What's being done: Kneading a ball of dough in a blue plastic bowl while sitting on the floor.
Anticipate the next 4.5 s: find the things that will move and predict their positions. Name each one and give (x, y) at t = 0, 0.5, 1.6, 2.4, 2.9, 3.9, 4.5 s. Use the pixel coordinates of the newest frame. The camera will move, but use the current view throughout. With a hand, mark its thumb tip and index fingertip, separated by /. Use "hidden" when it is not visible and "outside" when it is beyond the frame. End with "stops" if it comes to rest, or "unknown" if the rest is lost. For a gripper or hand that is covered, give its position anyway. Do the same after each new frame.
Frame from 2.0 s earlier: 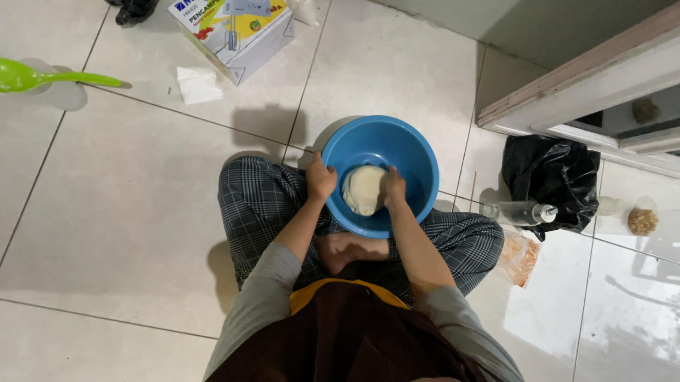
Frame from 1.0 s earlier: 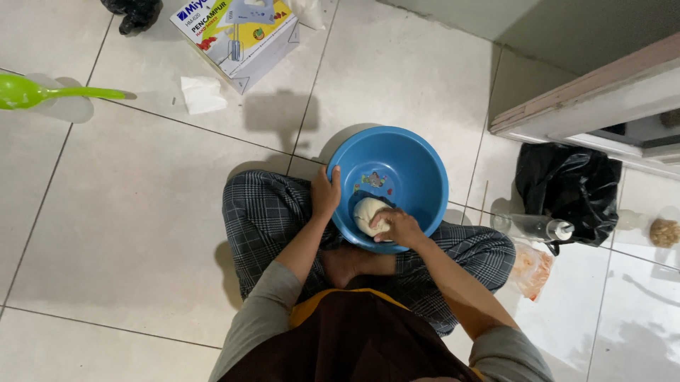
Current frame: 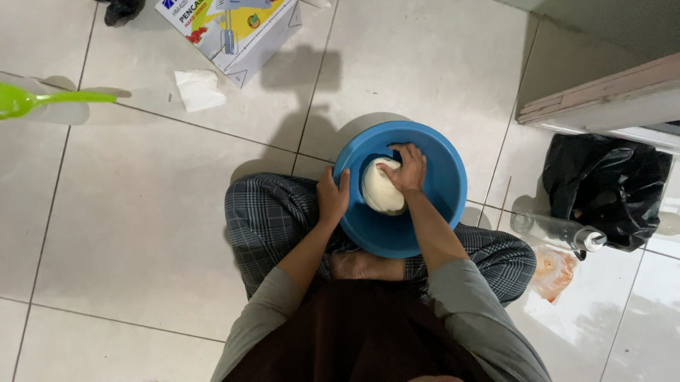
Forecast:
ball of white dough: (384, 186) (383, 193) (383, 221) (383, 195) (387, 186) (387, 208) (387, 222)
left hand: (345, 168)/(341, 175) (348, 167)/(339, 162) (348, 173)/(334, 164) (347, 173)/(343, 176) (346, 175)/(341, 178) (345, 180)/(332, 166) (353, 156)/(340, 148)
right hand: (372, 166)/(390, 150) (374, 178)/(376, 159) (383, 233)/(385, 207) (365, 168)/(376, 168) (373, 150)/(378, 156) (375, 192)/(380, 181) (355, 224)/(371, 209)

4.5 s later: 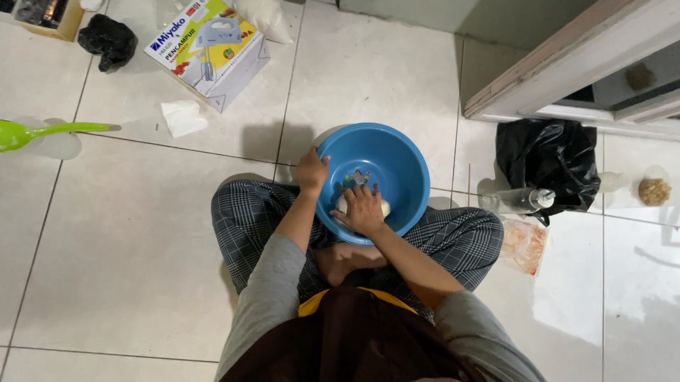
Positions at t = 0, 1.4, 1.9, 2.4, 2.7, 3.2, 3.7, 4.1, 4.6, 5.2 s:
ball of white dough: (362, 207) (359, 186) (363, 196) (361, 213) (364, 220) (362, 211) (356, 203) (354, 196) (357, 199) (364, 215)
right hand: (334, 212)/(347, 197) (339, 154)/(343, 159) (347, 164)/(351, 165) (361, 193)/(364, 199) (348, 208)/(361, 208) (335, 209)/(342, 198) (338, 175)/(338, 172) (341, 162)/(346, 161) (346, 159)/(349, 160) (346, 204)/(357, 195)

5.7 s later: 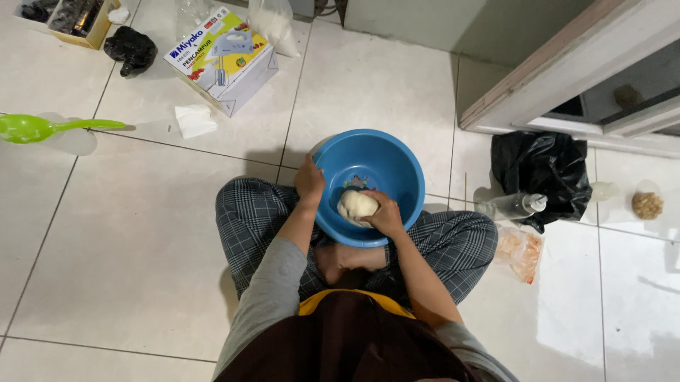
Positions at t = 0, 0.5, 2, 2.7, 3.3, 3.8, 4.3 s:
ball of white dough: (358, 207) (359, 193) (355, 204) (355, 201) (355, 189) (358, 198) (361, 211)
left hand: (319, 168)/(307, 156) (319, 172)/(308, 160) (317, 175)/(305, 163) (320, 176)/(306, 165) (315, 180)/(303, 174) (322, 178)/(308, 168) (323, 180)/(308, 170)
right hand: (354, 220)/(360, 192) (360, 200)/(376, 188) (349, 200)/(346, 189) (337, 186)/(343, 183) (349, 156)/(349, 162) (356, 166)/(357, 169) (358, 194)/(358, 192)

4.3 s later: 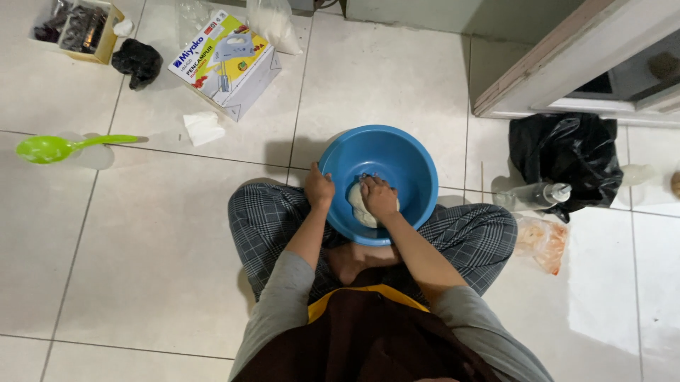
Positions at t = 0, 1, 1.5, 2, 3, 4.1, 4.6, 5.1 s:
ball of white dough: (368, 203) (365, 202) (355, 197) (357, 196) (364, 211) (350, 203) (353, 203) (351, 197)
blue plastic bowl: (377, 185) (374, 188) (372, 199) (372, 199) (373, 188) (369, 186) (369, 189) (366, 197)
left hand: (328, 173)/(313, 164) (325, 176)/(314, 168) (323, 184)/(313, 178) (321, 186)/(311, 178) (321, 181)/(309, 168) (318, 182)/(307, 173) (321, 172)/(309, 162) (321, 178)/(309, 170)
right hand: (363, 186)/(364, 183) (336, 195)/(340, 192) (338, 168)/(345, 172) (342, 164)/(348, 168) (354, 212)/(358, 192) (333, 208)/(342, 188) (329, 206)/(336, 189) (331, 183)/(335, 181)

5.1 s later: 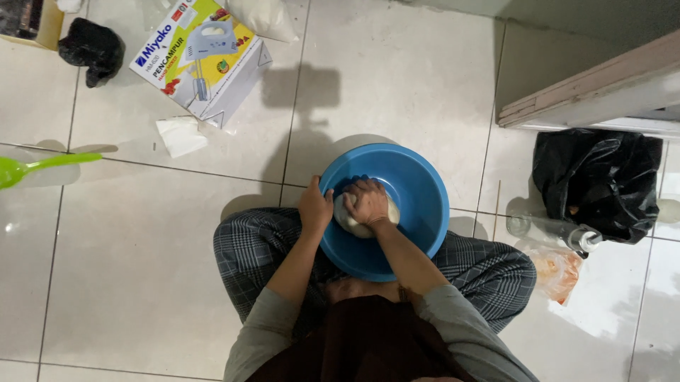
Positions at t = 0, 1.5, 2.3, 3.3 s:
ball of white dough: (364, 212) (370, 229) (386, 218) (374, 239)
left hand: (330, 190)/(317, 178) (331, 196)/(315, 180) (320, 204)/(307, 191) (327, 187)/(321, 190)
right hand: (342, 197)/(346, 192) (344, 238)/(355, 210) (389, 224)/(415, 197) (340, 230)/(354, 223)

